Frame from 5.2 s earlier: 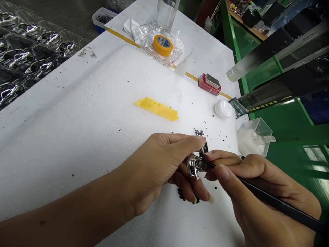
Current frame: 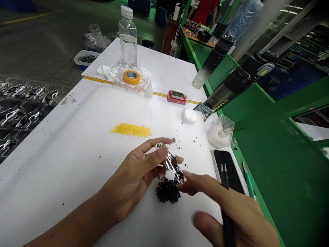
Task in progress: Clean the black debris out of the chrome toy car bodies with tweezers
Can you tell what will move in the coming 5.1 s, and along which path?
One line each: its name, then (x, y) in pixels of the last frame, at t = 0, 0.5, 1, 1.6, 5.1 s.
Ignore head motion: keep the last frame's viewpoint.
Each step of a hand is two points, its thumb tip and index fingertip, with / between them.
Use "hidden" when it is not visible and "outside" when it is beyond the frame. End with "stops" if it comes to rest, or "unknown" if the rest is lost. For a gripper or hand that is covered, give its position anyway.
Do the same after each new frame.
chrome toy car body: (171, 163) (159, 153) (161, 157) (162, 160) (180, 191)
black tweezers: (227, 206) (237, 214) (243, 219) (242, 218) (150, 125)
left hand: (170, 145)/(172, 141) (156, 144)/(159, 133) (162, 146)/(169, 140) (164, 149)/(171, 144) (193, 190)/(203, 202)

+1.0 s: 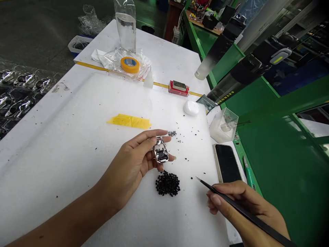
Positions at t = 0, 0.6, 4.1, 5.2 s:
chrome toy car body: (160, 150) (162, 153) (180, 185) (159, 139)
black tweezers: (244, 213) (243, 212) (150, 116) hidden
left hand: (162, 138)/(170, 133) (164, 141)/(172, 137) (195, 184)/(205, 198) (154, 132)/(155, 122)
right hand: (211, 195)/(213, 193) (206, 194)/(209, 192) (125, 115)/(137, 121) unknown

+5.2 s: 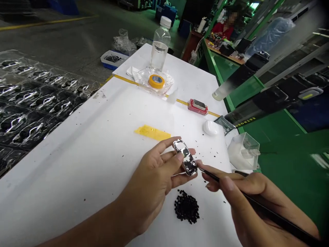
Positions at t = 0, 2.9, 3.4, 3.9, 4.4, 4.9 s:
chrome toy car body: (185, 157) (191, 175) (192, 174) (197, 171) (191, 164) (186, 157)
black tweezers: hidden hidden (304, 239) (322, 240) outside (260, 214)
left hand: (183, 150)/(180, 139) (199, 155)/(178, 178) (199, 155)/(181, 177) (206, 167)/(193, 162) (196, 157)/(191, 146) (193, 151)/(182, 138)

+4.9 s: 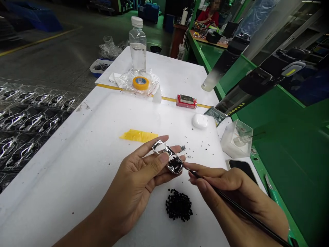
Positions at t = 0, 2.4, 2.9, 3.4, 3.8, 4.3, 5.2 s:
chrome toy car body: hidden hidden hidden (86, 171) (161, 146) (158, 145) (165, 160)
black tweezers: (236, 207) hidden hidden (234, 159) (220, 155) (218, 155) (227, 157)
left hand: (171, 150)/(165, 138) outside unknown

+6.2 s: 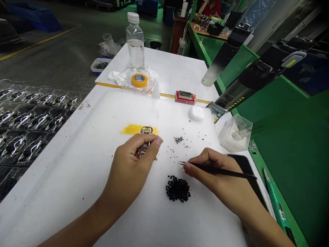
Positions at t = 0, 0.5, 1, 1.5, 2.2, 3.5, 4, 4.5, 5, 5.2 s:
chrome toy car body: (144, 141) (146, 143) (171, 149) (172, 152) (168, 151) (168, 149) (169, 149) (179, 200) (193, 190) (193, 187)
black tweezers: (217, 170) (212, 169) (230, 171) (228, 172) (237, 180) (232, 180) (229, 179) (207, 127) (158, 127) (158, 125)
left hand: (164, 139)/(162, 144) (164, 140)/(164, 149) (185, 168)/(186, 168) (189, 172)/(191, 172) (184, 167)/(187, 162) (182, 163)/(186, 164) (182, 165)/(185, 163) (200, 197)/(199, 175) (194, 195)/(209, 199) (193, 193)/(207, 190)
right hand: (184, 164)/(191, 169) (180, 160)/(188, 170) (201, 161)/(210, 177) (203, 163)/(215, 178) (207, 166)/(205, 170) (200, 166)/(208, 176) (200, 166)/(208, 175) (161, 122)/(172, 128) (133, 126)/(145, 131) (133, 125)/(145, 131)

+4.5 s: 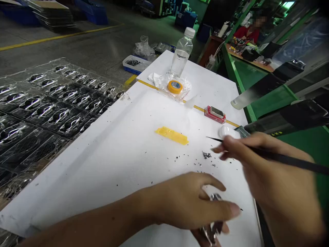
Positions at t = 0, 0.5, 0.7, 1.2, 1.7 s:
chrome toy car body: (213, 218) (235, 214) (234, 210) (221, 221) (203, 178)
black tweezers: (270, 155) (200, 137) (199, 136) (210, 133) (273, 214)
left hand: (252, 225)/(233, 199) (240, 220)/(255, 230) (241, 218)/(251, 219) (231, 210)/(240, 208) (210, 161)/(212, 178)
right hand: (210, 134)/(216, 143) (173, 128)/(180, 136) (173, 128)/(180, 136) (185, 126)/(193, 133) (223, 187)/(233, 201)

